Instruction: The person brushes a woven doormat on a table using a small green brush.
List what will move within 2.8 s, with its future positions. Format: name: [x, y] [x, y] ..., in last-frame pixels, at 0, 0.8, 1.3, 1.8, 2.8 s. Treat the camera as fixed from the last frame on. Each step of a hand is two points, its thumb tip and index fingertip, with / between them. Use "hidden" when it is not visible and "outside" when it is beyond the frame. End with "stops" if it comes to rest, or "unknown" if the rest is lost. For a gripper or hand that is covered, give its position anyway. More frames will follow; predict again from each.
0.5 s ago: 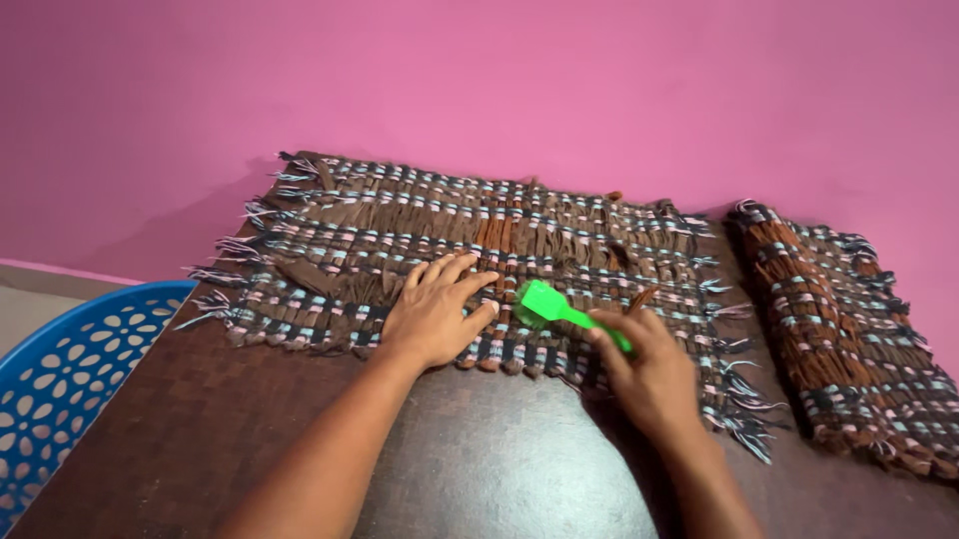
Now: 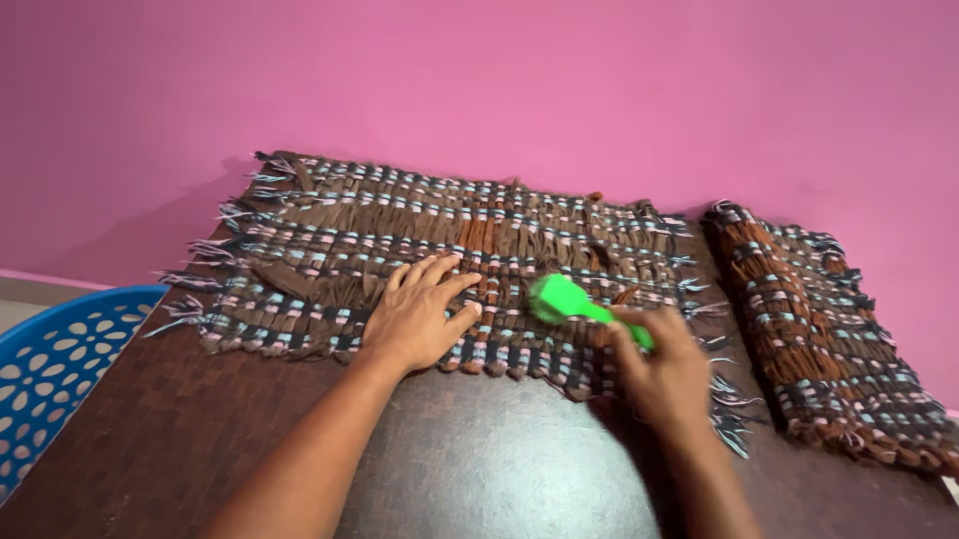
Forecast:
small green brush: [584, 307] [564, 314] [583, 318] [616, 320] [590, 315]
left hand: [476, 311]/[471, 275] [478, 312]/[473, 276] [480, 312]/[474, 274] [543, 343]/[522, 281] [537, 338]/[514, 276]
right hand: [612, 327]/[616, 310] [595, 332]/[598, 317] [608, 333]/[616, 320] [639, 334]/[652, 321] [611, 331]/[619, 316]

